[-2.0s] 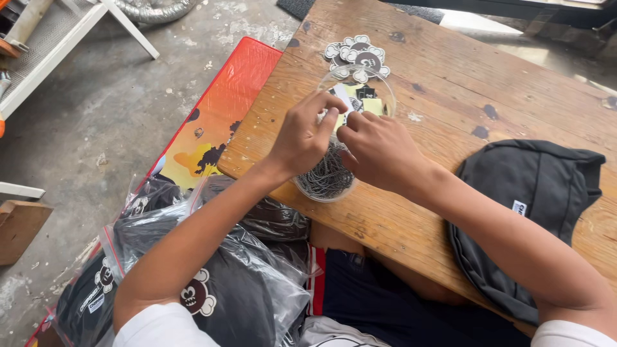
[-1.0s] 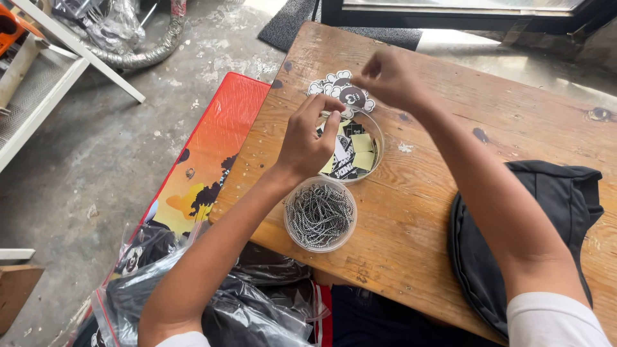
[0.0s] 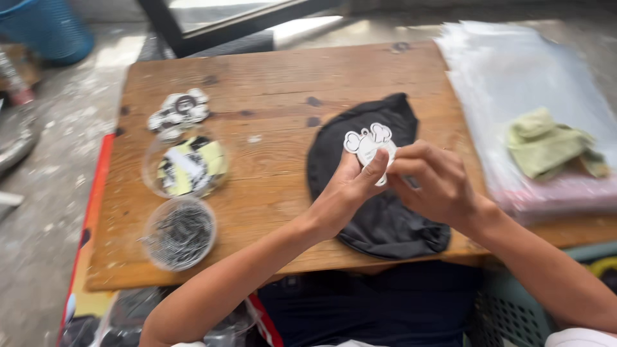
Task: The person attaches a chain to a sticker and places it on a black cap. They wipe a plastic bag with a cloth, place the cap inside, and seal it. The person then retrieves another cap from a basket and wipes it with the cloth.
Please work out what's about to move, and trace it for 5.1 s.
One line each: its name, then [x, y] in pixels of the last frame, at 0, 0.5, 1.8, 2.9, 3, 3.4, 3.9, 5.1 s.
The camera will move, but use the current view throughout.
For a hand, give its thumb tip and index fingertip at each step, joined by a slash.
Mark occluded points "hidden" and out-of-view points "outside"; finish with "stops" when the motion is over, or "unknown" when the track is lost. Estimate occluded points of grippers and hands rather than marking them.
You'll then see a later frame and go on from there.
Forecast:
skull and crossbones sticker tag: [371, 149] [406, 179] [403, 193] [407, 210] [409, 212] [406, 210] [403, 214] [408, 204]
short black and white chain: [323, 134] [424, 169] [409, 185] [420, 209] [423, 222] [426, 203] stops
left hand: [387, 153]/[382, 134] [401, 194]/[412, 154] [419, 226]/[413, 157] [410, 217]/[423, 184] [413, 220]/[424, 187] [412, 218]/[419, 191] [409, 216]/[415, 206] [413, 228]/[433, 183]
right hand: [387, 166]/[384, 167] [429, 177]/[430, 161] [411, 191]/[414, 177] [428, 198]/[422, 200] [431, 200]/[427, 201] [439, 196]/[434, 195] [430, 206]/[424, 197] [431, 210]/[431, 215]

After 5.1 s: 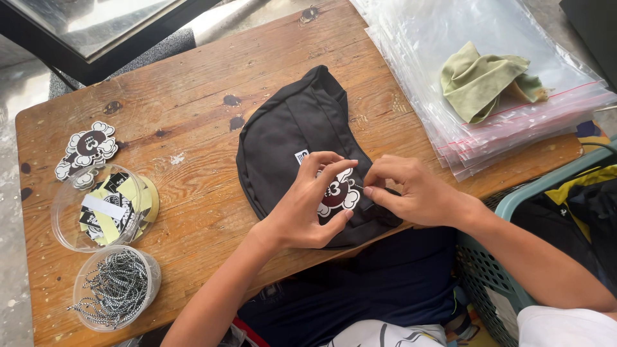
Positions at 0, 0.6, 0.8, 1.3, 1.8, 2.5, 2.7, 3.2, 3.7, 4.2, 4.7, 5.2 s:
skull and crossbones sticker tag: [335, 192] [340, 198] [340, 198] [338, 200] [337, 200] [342, 197] [342, 197] [342, 192] [341, 192] [345, 196] [352, 194] [351, 194]
short black and white chain: [359, 187] [368, 192] [368, 192] [365, 188] [362, 187] [367, 184] [365, 187] [366, 187] [373, 182] [381, 186] [395, 187] [392, 186]
left hand: [350, 214]/[356, 161] [344, 225]/[356, 184] [345, 226]/[356, 186] [344, 206]/[355, 179] [341, 203]/[352, 181] [340, 200]/[364, 177] [334, 201]/[364, 176] [361, 196]/[375, 158] [370, 183]/[371, 180] [377, 184]/[380, 184] [386, 185]/[390, 188] [378, 189]/[379, 190]
right hand: [367, 188]/[368, 194] [383, 193]/[393, 193] [382, 190]/[393, 193] [376, 186]/[388, 191] [376, 185]/[387, 190] [378, 187]/[387, 189] [381, 189]/[388, 190] [381, 184]/[386, 188] [382, 180]/[385, 184] [387, 195]/[392, 191] [405, 178]/[406, 180] [402, 178]/[402, 179]

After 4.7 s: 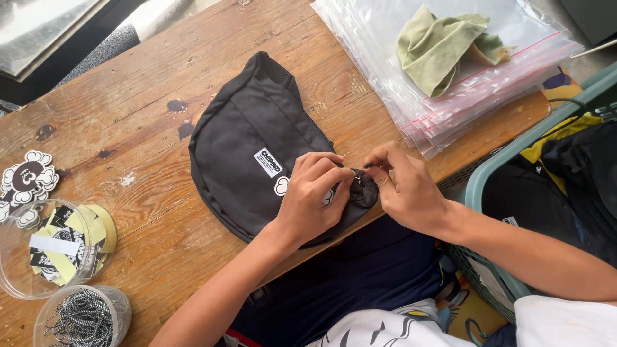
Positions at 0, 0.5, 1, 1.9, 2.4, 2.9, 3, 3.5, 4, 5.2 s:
short black and white chain: [358, 177] [355, 177] [354, 179] [349, 176] hidden hidden hidden hidden hidden [333, 185]
left hand: [348, 177]/[352, 180] [341, 182]/[341, 183] [343, 183]/[347, 183] [349, 179]/[346, 182] [349, 178]/[346, 179] [353, 180]/[347, 181] [353, 180]/[347, 181] [349, 180]/[345, 182] [350, 180]/[345, 182] [312, 195]/[319, 175]
right hand: [368, 166]/[369, 168] [364, 167]/[364, 168] [360, 168]/[359, 168] [356, 180]/[362, 184] [359, 180]/[366, 183] [350, 175]/[346, 173] [351, 171]/[346, 169] [355, 181]/[359, 181] [355, 179]/[361, 184] [357, 177]/[356, 180]

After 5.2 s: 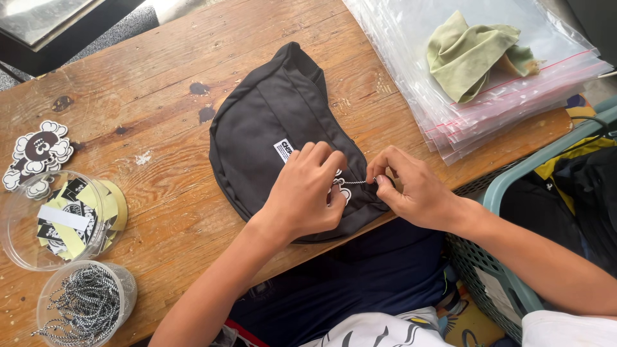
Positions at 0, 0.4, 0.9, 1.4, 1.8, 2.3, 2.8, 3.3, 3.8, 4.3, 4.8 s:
left hand: [332, 191]/[341, 171] [338, 184]/[337, 183] [354, 175]/[349, 172] [347, 179]/[352, 172] [347, 178]/[351, 174] [348, 176]/[355, 172] [350, 179]/[350, 162] [349, 181]/[349, 163] [348, 187]/[347, 165] [352, 188]/[350, 173] [353, 181]/[361, 183]
right hand: [378, 176]/[377, 179] [369, 176]/[367, 177] [366, 176]/[366, 174] [371, 176]/[368, 174] [358, 172]/[369, 169] [362, 175]/[361, 177] [360, 172]/[354, 174] [355, 178]/[353, 179] [358, 178]/[355, 185] [355, 180]/[364, 183] [356, 176]/[359, 185]

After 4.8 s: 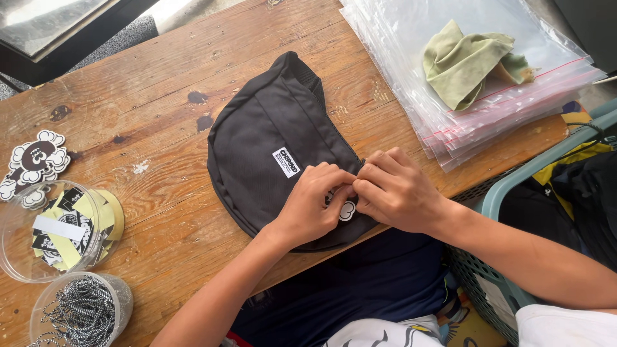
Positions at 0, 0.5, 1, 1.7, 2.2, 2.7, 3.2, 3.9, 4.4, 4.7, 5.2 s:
skull and crossbones sticker tag: [334, 200] [333, 200] [334, 199] [333, 200] [332, 198] [331, 197] [332, 199] [333, 199] [336, 199] [345, 194] [345, 193]
left hand: [353, 188]/[360, 190] [350, 185]/[352, 189] [347, 184]/[349, 187] [349, 185]/[346, 192] [352, 188]/[353, 188] [352, 185]/[350, 188] [353, 183]/[350, 189] [351, 183]/[351, 189] [354, 184]/[351, 186] [357, 184]/[354, 192] [352, 185]/[353, 184]
right hand: [356, 183]/[358, 192] [357, 181]/[365, 192] [362, 180]/[367, 187] [362, 182]/[371, 188] [362, 185]/[364, 192] [361, 177]/[359, 193] [360, 183]/[362, 187] [363, 182]/[357, 191] [364, 180]/[366, 192] [364, 187]/[371, 193] [365, 180]/[358, 185]

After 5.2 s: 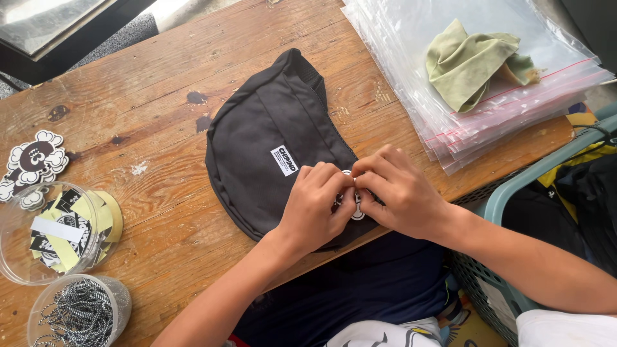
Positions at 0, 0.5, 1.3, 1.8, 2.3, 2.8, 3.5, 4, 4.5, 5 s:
black cap-like pouch with white label: [283, 147] [283, 147] [283, 147] [283, 147] [283, 147] [285, 155] outside [557, 279] [552, 267] [552, 267]
skull and crossbones sticker tag: [343, 197] [340, 197] [341, 197] [346, 199] [331, 214] [282, 222] [543, 197] [522, 268] [504, 257] [504, 257]
short black and white chain: [357, 197] [355, 194] [361, 195] [360, 197] [360, 197] [306, 230] [487, 209] hidden hidden hidden
light green cloth: [472, 64] [472, 64] [472, 64] [472, 64] [472, 64] [472, 64] [472, 64] [472, 64] [458, 68] [541, 35]
left hand: [351, 188]/[351, 188] [351, 185]/[349, 192] [347, 191]/[345, 196] [364, 228]/[345, 170] [337, 243]/[324, 194] [284, 262]/[255, 228] [556, 178]/[571, 152] [538, 257]/[534, 230] [470, 119]/[463, 123] [455, 112]/[449, 105]
right hand: [363, 183]/[356, 188] [363, 183]/[361, 191] [372, 183]/[370, 191] [374, 166]/[373, 165] [284, 117]/[283, 100] [316, 87]/[332, 77] outside outside [478, 107]/[482, 48] [559, 17]/outside

